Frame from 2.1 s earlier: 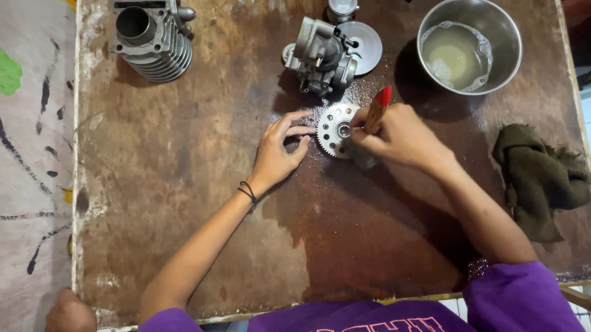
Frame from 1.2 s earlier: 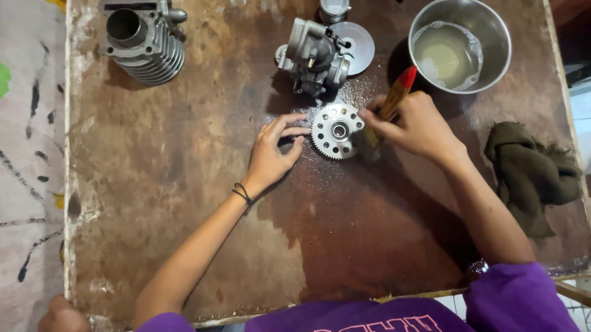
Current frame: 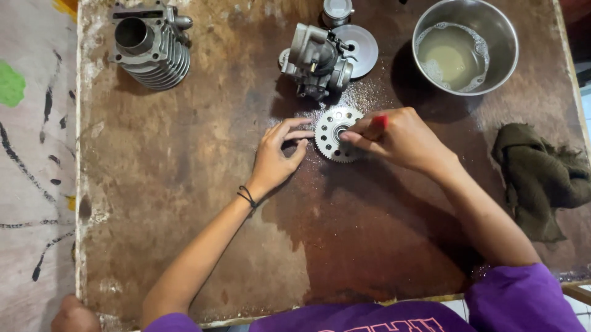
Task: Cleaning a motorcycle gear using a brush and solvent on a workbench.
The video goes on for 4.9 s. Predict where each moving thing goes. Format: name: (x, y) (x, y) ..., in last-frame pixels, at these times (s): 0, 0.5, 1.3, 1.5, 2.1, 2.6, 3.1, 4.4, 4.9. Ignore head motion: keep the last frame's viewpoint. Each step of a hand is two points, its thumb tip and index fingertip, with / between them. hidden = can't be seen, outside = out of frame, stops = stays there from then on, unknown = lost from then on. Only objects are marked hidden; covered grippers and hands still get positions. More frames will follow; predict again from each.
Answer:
wooden paintbrush with red tip: (371, 129) (381, 112) (379, 111) (378, 110) (358, 99) (344, 123) (346, 124) (370, 146) (379, 128)
right hand: (348, 132)/(355, 128) (360, 132)/(370, 122) (363, 124)/(377, 118) (361, 121)/(378, 116) (340, 105)/(353, 107) (327, 124)/(333, 116) (330, 132)/(330, 122) (357, 156)/(356, 144) (361, 141)/(362, 132)

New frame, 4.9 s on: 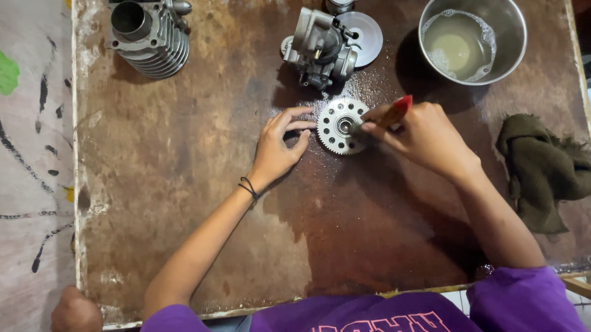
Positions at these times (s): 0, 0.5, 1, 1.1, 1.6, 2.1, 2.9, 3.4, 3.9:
wooden paintbrush with red tip: (385, 118) (383, 115) (388, 106) (400, 91) (405, 94) (394, 98) (391, 91) (370, 124) (356, 149)
right hand: (366, 131)/(367, 122) (364, 131)/(363, 121) (369, 122)/(367, 110) (378, 106)/(379, 96) (383, 110)/(382, 98) (374, 115)/(374, 105) (371, 110)/(369, 98) (349, 146)/(341, 130) (368, 149)/(348, 129)

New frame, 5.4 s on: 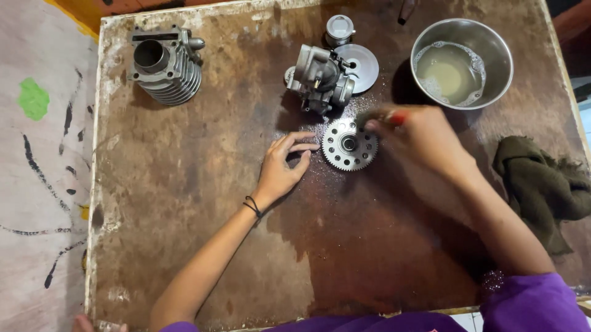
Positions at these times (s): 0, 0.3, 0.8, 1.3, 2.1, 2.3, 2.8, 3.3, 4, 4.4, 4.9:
wooden paintbrush with red tip: (382, 120) (367, 167) (369, 148) (387, 101) (354, 112) (342, 155) (347, 145) (370, 109) (351, 110) (348, 175) (366, 118)
right hand: (373, 130)/(370, 116) (358, 180)/(345, 166) (366, 156)/(357, 140) (368, 120)/(368, 111) (342, 126)/(340, 117) (339, 166)/(331, 155) (353, 150)/(341, 133) (354, 128)/(356, 120) (339, 128)/(348, 124) (342, 179)/(332, 167) (359, 125)/(353, 113)

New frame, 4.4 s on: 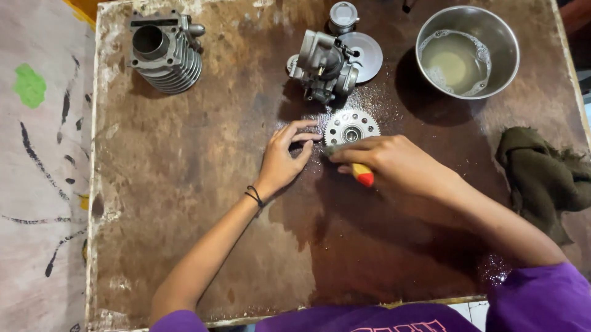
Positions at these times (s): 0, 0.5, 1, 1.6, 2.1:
wooden paintbrush with red tip: (353, 166) (371, 108) (371, 156) (353, 109) (381, 150)
right hand: (346, 170)/(336, 157) (365, 115)/(359, 103) (360, 171)/(354, 158) (345, 121)/(349, 111) (367, 162)/(364, 152)

